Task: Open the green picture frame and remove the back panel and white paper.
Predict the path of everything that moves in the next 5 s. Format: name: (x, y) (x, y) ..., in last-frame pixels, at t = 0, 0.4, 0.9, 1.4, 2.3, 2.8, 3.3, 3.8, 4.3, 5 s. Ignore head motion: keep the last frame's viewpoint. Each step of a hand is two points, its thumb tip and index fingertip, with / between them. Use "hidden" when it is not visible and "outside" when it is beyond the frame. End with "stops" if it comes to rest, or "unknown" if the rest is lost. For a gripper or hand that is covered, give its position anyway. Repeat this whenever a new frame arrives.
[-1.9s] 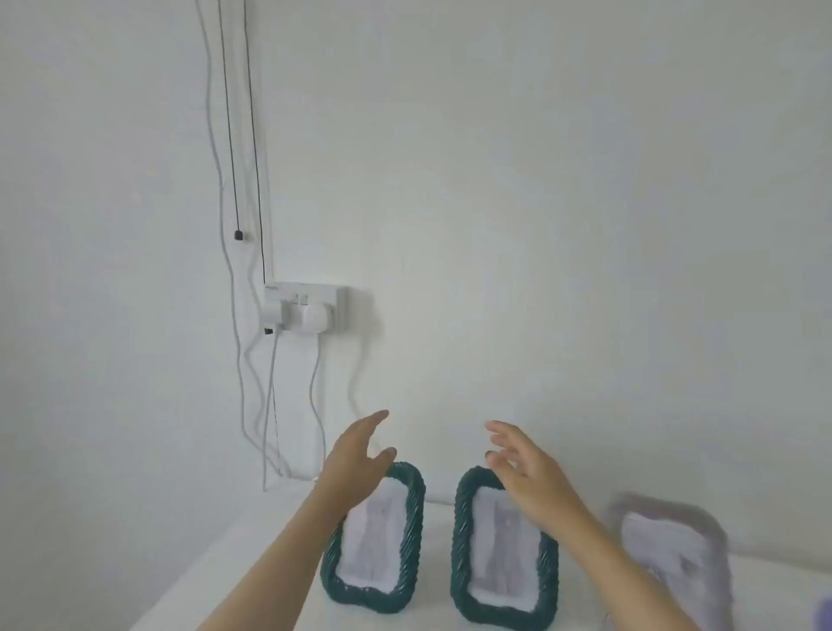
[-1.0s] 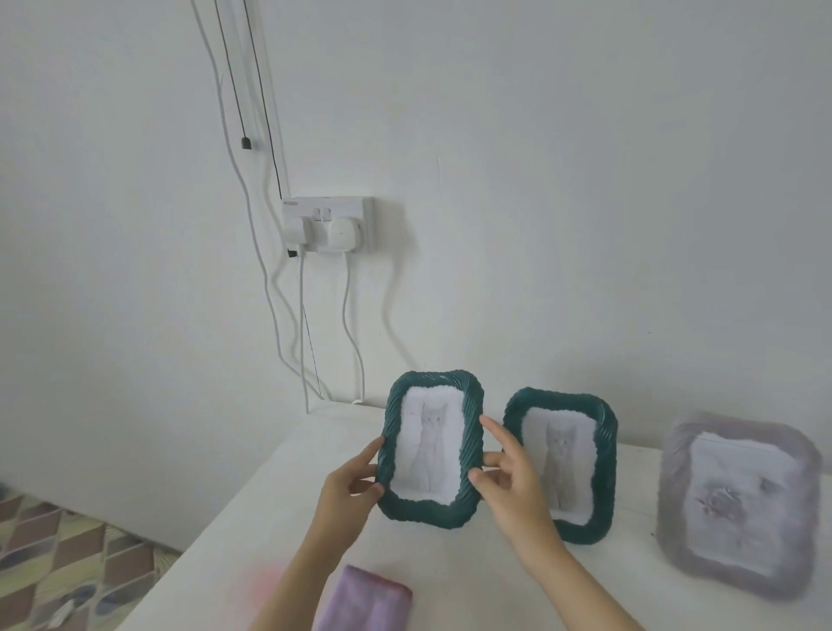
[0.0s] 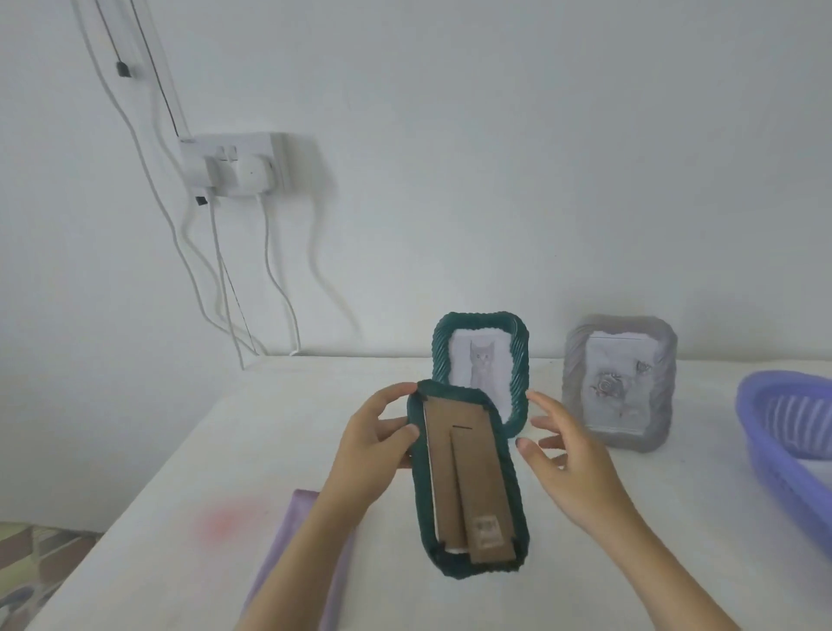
green picture frame: (467, 479) (499, 528) (515, 532) (518, 537) (517, 536) (521, 538) (516, 539) (514, 537) (515, 540) (519, 547)
brown cardboard back panel: (468, 479) (498, 526) (514, 532) (515, 536) (516, 535) (517, 539) (517, 539) (515, 538) stops
left hand: (407, 430)/(420, 391) (448, 474)/(450, 442) (494, 524)/(469, 459) (509, 557)/(468, 454) (513, 565)/(474, 448) (512, 562)/(466, 456) (487, 625)/(483, 574) (484, 621)/(483, 586) (486, 619)/(490, 614) (520, 586)/(473, 482)
right hand: (514, 437)/(518, 390) (553, 507)/(557, 461) (554, 502)/(566, 463) (516, 555)/(552, 455) (513, 546)/(534, 452) (535, 558)/(540, 470) (551, 627)/(548, 582) outside/(560, 601) outside/(560, 619) (539, 550)/(540, 504)

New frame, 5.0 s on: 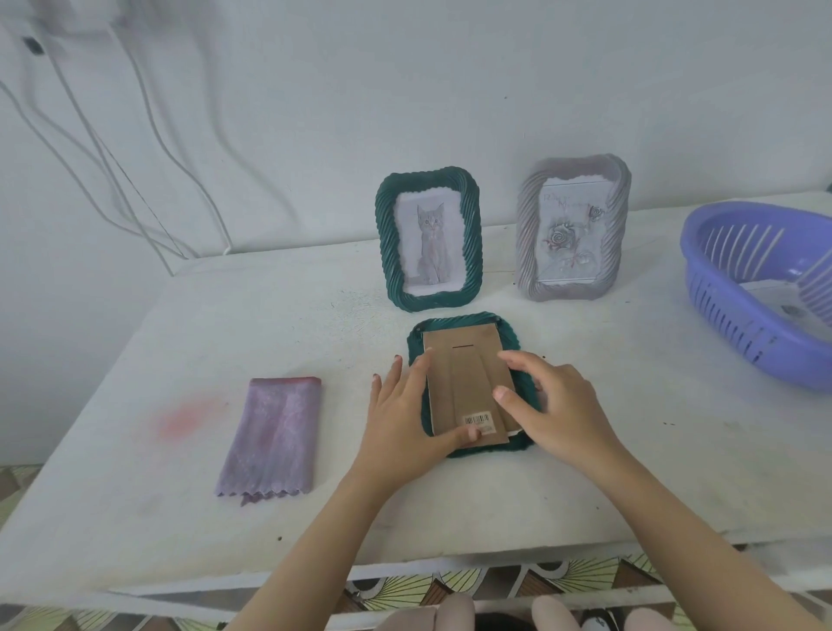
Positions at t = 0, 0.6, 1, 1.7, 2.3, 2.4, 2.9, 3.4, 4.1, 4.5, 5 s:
brown cardboard back panel: (469, 385) (470, 379) (471, 378) (464, 369) (323, 327) (328, 329) stops
white paper with cat drawing: hidden hidden hidden (473, 386) (473, 386) (473, 386) (478, 382) (479, 378) (520, 374) (598, 347) (679, 353)
purple plastic basket: (768, 293) (768, 293) (768, 293) (768, 293) (768, 293) (768, 293) (768, 293) (768, 293) (768, 293) (768, 293) outside
left hand: (479, 421)/(429, 342) (477, 429)/(445, 346) (478, 433)/(449, 356) (443, 389)/(446, 350) (309, 339)/(304, 311) (311, 343)/(306, 321) (445, 440)/(439, 375) (449, 441)/(433, 372) (489, 390)/(497, 358) (558, 368)/(567, 341) (649, 358)/(648, 332)
right hand: (495, 389)/(495, 351) (503, 372)/(502, 340) (501, 378)/(500, 345) (504, 377)/(490, 353) (489, 415)/(489, 372) (486, 414)/(490, 370) (498, 406)/(500, 355) (502, 395)/(508, 348) (570, 366)/(552, 352) (663, 353)/(651, 327) outside/(812, 295)

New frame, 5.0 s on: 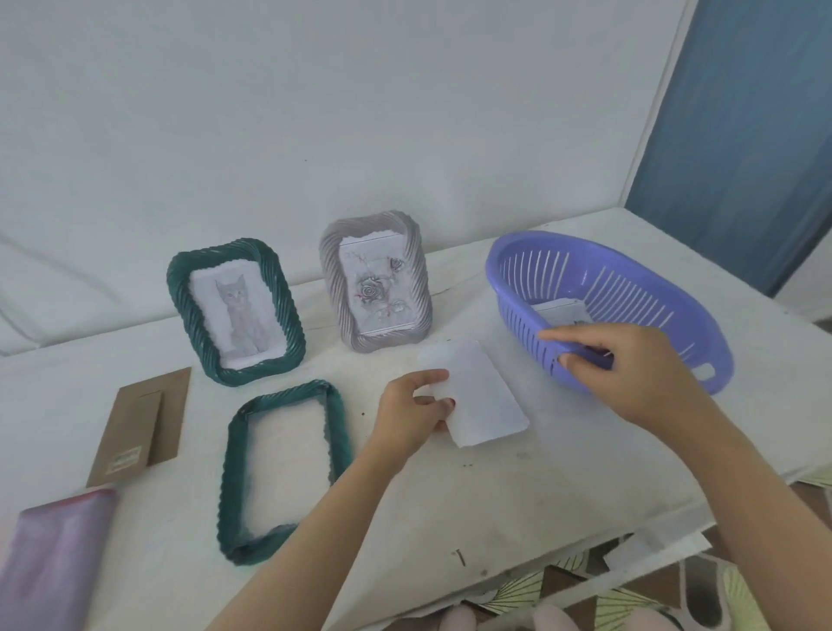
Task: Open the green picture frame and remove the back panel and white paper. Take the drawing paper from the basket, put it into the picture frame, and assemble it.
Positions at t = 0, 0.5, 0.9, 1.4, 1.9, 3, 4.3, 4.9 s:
white paper with cat drawing: (473, 392) (512, 387) stops
white paper with rose drawing: (564, 316) (564, 316) (564, 316) (580, 356) (597, 331) (315, 446) (231, 481) (211, 492)
purple plastic basket: (608, 312) (619, 331) (612, 334) (612, 334) (603, 338) (570, 324) stops
left hand: (447, 402)/(447, 375) (499, 387)/(494, 363) (483, 348)/(475, 325) (549, 364)/(538, 326) (553, 364)/(538, 323) (276, 444)/(287, 388) (263, 460)/(254, 433) (258, 469)/(251, 429)
right hand: (567, 356)/(538, 335) (558, 391)/(529, 365) (561, 364)/(541, 337) (596, 392)/(581, 339) (636, 318)/(603, 302) (359, 408)/(346, 395) (301, 452)/(305, 400) (313, 450)/(314, 406)

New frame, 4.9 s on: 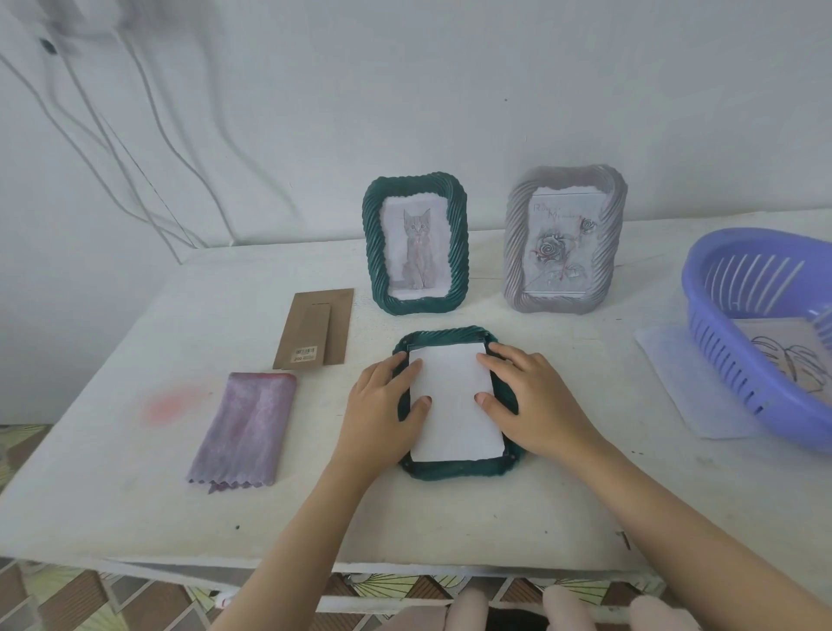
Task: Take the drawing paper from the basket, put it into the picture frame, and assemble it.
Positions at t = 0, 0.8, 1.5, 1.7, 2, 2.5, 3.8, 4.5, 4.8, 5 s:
brown cardboard back panel: (315, 329) (317, 327) (311, 317) (342, 323) (425, 358) (457, 392) (452, 404) stops
white paper with rose drawing: (454, 401) (432, 408) (432, 408) (432, 408) (432, 408) hidden hidden hidden hidden hidden
left hand: (425, 395)/(416, 357) (317, 353)/(291, 326) (299, 334)/(301, 300) (328, 344)/(328, 310) (407, 377)/(408, 344) (416, 465)/(408, 360) (423, 460)/(418, 367) (448, 401)/(419, 365) (448, 401)/(408, 324) (447, 401)/(410, 324)
right hand: (476, 392)/(478, 351) (476, 391)/(477, 354) (482, 386)/(477, 351) (487, 366)/(483, 334) (461, 350)/(469, 306) (485, 378)/(479, 343) (466, 407)/(476, 359) (457, 407)/(479, 367) (454, 410)/(478, 326) (458, 412)/(480, 324)

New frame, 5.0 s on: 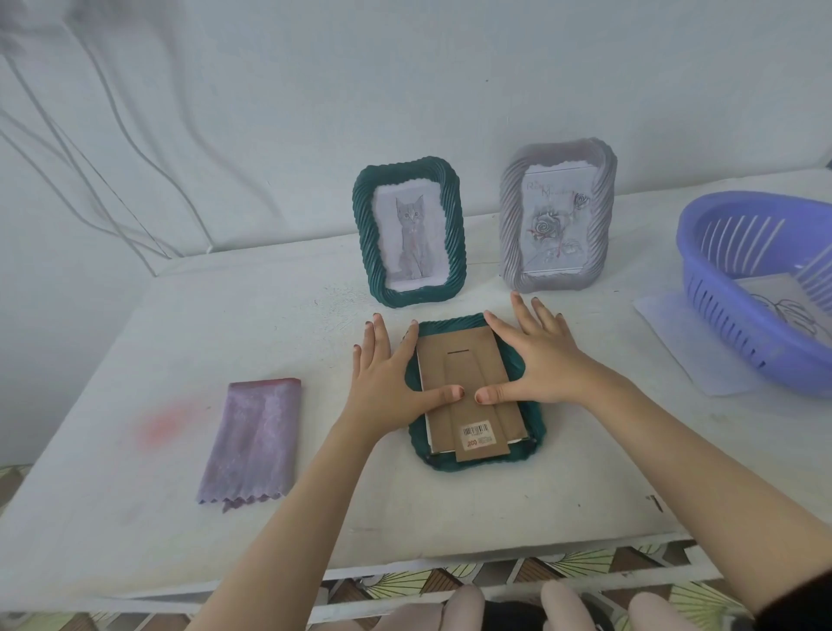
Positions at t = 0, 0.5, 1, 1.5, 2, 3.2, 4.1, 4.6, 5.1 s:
green picture frame: (473, 392) (473, 391) (472, 390) (471, 391) (472, 391) (467, 391) (469, 392) (453, 381) (401, 365)
brown cardboard back panel: (469, 392) (469, 392) (469, 391) (469, 391) (469, 390) (466, 391) (468, 390) (449, 361) hidden
left hand: (463, 387)/(414, 314) (461, 386)/(405, 311) (461, 386)/(421, 315) (462, 386)/(422, 324) (451, 370)/(415, 318) (442, 458)/(443, 410) (440, 435)/(446, 404) (503, 376)/(461, 326) (379, 334)/(381, 281)
right hand: (475, 397)/(485, 307) (478, 395)/(483, 312) (478, 394)/(482, 314) (479, 394)/(481, 318) (499, 350)/(499, 302) (515, 443)/(496, 389) (516, 415)/(495, 383) (579, 334)/(529, 322) (525, 386)/(509, 364)

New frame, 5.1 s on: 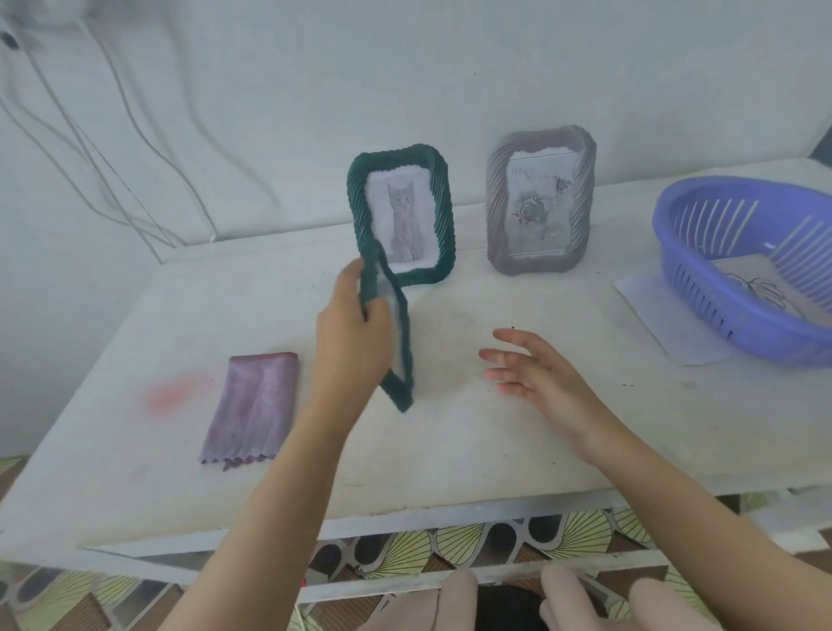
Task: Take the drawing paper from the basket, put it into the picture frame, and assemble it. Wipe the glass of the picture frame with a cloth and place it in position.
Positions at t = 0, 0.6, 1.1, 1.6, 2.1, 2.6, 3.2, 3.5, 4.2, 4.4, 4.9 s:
green picture frame: (386, 328) (437, 356) (433, 358) stops
white paper with rose drawing: (389, 325) (436, 352) (434, 352) (434, 352) (434, 352) (415, 349) (411, 350) (421, 335) (425, 347) stops
purple cloth: (252, 409) (252, 409) (246, 408) (284, 411) (396, 355) (447, 360) (423, 346) (431, 375) (457, 392) (469, 355) (482, 365)
left hand: (366, 300)/(369, 253) (383, 370)/(378, 334) (283, 377)/(282, 346) (260, 390)/(263, 355) (374, 333)/(373, 301) (416, 400)/(386, 336) (419, 407)/(389, 339) (415, 408)/(389, 338) (419, 411)/(389, 341) (415, 409)/(388, 342) (412, 378)/(392, 325)
right hand: (504, 353)/(489, 333) (487, 380)/(485, 335) (492, 389)/(483, 366) (491, 389)/(481, 361) (426, 360)/(440, 295) (446, 351)/(437, 308) (414, 350)/(399, 320) (422, 375)/(403, 354) (445, 390)/(422, 363) (456, 353)/(442, 337) (484, 340)/(470, 313)

